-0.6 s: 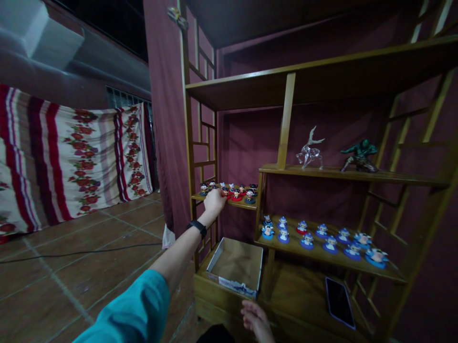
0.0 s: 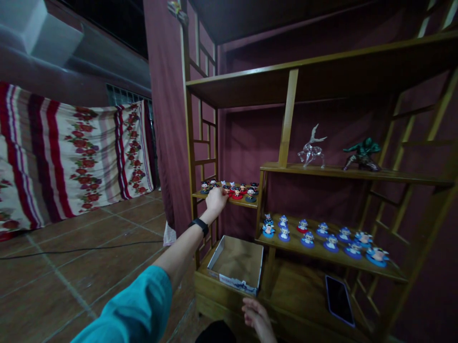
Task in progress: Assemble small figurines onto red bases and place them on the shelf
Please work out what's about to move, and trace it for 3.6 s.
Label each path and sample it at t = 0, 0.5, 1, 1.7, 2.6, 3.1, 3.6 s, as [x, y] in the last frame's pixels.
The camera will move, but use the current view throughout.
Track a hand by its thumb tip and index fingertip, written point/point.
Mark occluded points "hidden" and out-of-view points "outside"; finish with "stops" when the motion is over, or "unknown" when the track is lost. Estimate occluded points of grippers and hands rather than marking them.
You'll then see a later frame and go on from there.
left hand: [228, 196]/[225, 195] [227, 196]/[225, 194] [230, 196]/[222, 188] stops

